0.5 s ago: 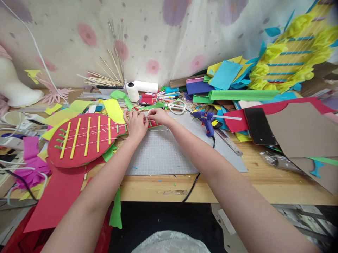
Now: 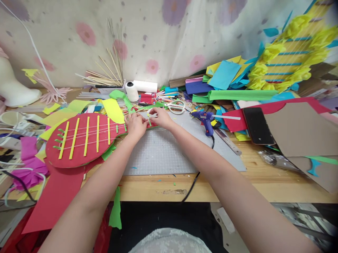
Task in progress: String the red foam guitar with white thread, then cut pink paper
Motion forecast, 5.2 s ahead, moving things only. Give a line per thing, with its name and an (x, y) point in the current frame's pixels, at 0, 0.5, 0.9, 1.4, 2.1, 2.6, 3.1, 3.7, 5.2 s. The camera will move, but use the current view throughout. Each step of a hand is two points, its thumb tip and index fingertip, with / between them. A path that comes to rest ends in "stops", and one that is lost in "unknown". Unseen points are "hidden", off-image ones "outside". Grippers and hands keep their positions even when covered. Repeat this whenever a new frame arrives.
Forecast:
white-handled scissors: (174, 106) (174, 106) (174, 106) (174, 106) (174, 106) (174, 106) (174, 106) (174, 106) (169, 100)
white thread: (148, 118) (149, 121) (148, 121) (150, 118) (156, 117) (158, 115) (157, 118) (156, 119) (165, 120)
left hand: (148, 121)/(147, 123) (149, 121)/(144, 126) (145, 121)/(145, 124) (150, 124)/(147, 127) (148, 123)/(147, 124) (159, 125)/(156, 118) (155, 122)/(153, 119) (153, 123)/(154, 125) (159, 116)/(157, 119)
right hand: (151, 119)/(149, 117) (150, 122)/(149, 123) (149, 123)/(149, 124) (155, 118)/(154, 117) (166, 114)/(170, 112) (160, 117)/(158, 110) (160, 119)/(158, 115) (158, 122)/(158, 116) (169, 105)/(167, 104)

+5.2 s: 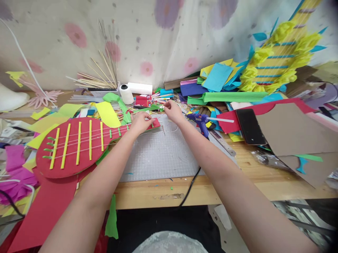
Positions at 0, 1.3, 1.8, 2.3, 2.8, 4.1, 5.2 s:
white-handled scissors: (164, 103) (167, 129) (167, 129) (167, 119) (173, 120) stops
white thread: (161, 123) (151, 120) (150, 120) (150, 121) (151, 122) (154, 121) (152, 120)
left hand: (155, 119)/(153, 122) (151, 115)/(149, 117) (151, 115)/(149, 117) (126, 111)/(115, 103) (150, 125)/(149, 125) (150, 125)/(150, 125) (145, 120)/(149, 118)
right hand: (164, 108)/(162, 107) (165, 132)/(173, 126) (164, 132)/(172, 127) (169, 124)/(172, 118) (153, 121)/(152, 121) (157, 121)/(156, 122) (160, 121)/(157, 120)

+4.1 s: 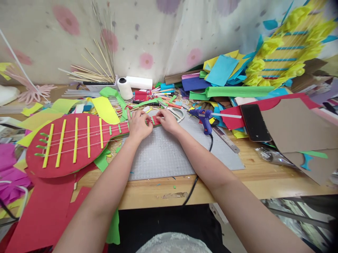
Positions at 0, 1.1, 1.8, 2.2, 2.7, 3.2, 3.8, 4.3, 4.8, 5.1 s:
white thread: (154, 117) (153, 116) (154, 124) (157, 123) (154, 119) (161, 121) (177, 123) (156, 123) (155, 122) (157, 128)
left hand: (150, 121)/(151, 121) (145, 116)/(150, 113) (146, 123)/(146, 122) (152, 126)/(154, 125) (151, 125)/(148, 113) (159, 125)/(157, 120) (149, 111)/(149, 113) (157, 124)/(156, 125) (150, 122)/(149, 122) (153, 128)/(150, 128)
right hand: (157, 117)/(156, 118) (161, 117)/(158, 116) (162, 124)/(161, 125) (160, 122)/(162, 124) (159, 119)/(161, 121) (165, 121)/(169, 123) (213, 138)/(211, 136) (153, 131)/(154, 119) (159, 123)/(162, 125) (160, 128)/(162, 130)

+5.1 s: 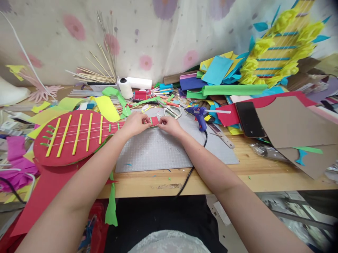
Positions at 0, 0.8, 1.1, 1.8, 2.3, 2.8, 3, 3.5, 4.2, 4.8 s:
white thread: (155, 124) (152, 124) (152, 123) (153, 120) (148, 117) (147, 117) (145, 117) stops
left hand: (151, 124)/(148, 124) (148, 123)/(146, 125) (148, 122)/(145, 124) (149, 120)/(146, 122) (145, 123)/(142, 122) (146, 124)/(140, 120) (144, 124)/(140, 121) (143, 122)/(140, 122) (150, 120)/(140, 118) (146, 117)/(144, 116)
right hand: (158, 125)/(160, 126) (153, 127)/(157, 129) (154, 125)/(157, 129) (156, 122)/(159, 125) (151, 115)/(157, 119) (152, 118)/(156, 119) (150, 116)/(156, 116) (146, 116)/(147, 117) (142, 118)/(145, 120) (145, 116)/(147, 119)

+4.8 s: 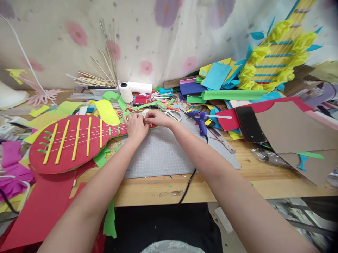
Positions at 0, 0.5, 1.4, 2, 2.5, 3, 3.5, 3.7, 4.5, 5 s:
white thread: (145, 119) (147, 120) (148, 122) (151, 121) (153, 119) (156, 118) (148, 122) (150, 121) (156, 119) (158, 118)
left hand: (146, 122)/(145, 121) (146, 123)/(145, 124) (147, 123)/(146, 127) (147, 123)/(146, 125) (147, 123)/(146, 126) (147, 124)/(147, 126) (147, 123)/(147, 127) (147, 123)/(146, 126) (153, 126)/(152, 119) (154, 126)/(152, 121)
right hand: (146, 121)/(147, 123) (151, 120)/(147, 117) (149, 124)/(149, 126) (155, 122)/(154, 120) (157, 115)/(156, 116) (162, 114)/(163, 113) (149, 123)/(148, 120) (153, 121)/(150, 118) (157, 119)/(156, 119) (161, 116)/(162, 117)

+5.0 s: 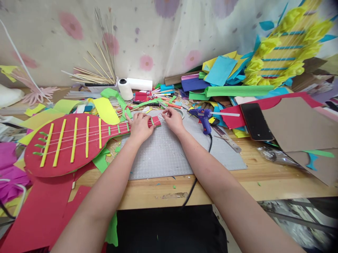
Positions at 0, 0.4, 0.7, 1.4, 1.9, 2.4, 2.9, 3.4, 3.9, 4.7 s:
white thread: (159, 116) (156, 119) (155, 120) (154, 121) (155, 121) (157, 121) (158, 120) (157, 120) stops
left hand: (155, 124)/(153, 119) (155, 125)/(153, 119) (149, 124)/(148, 124) (149, 124)/(149, 126) (150, 124)/(150, 122) (155, 125)/(153, 120) (154, 125)/(152, 121) (154, 125)/(153, 121) (155, 125)/(153, 121) (149, 124)/(149, 124)
right hand: (163, 114)/(163, 115) (157, 118)/(160, 120) (157, 120)/(160, 121) (156, 121)/(160, 122) stops

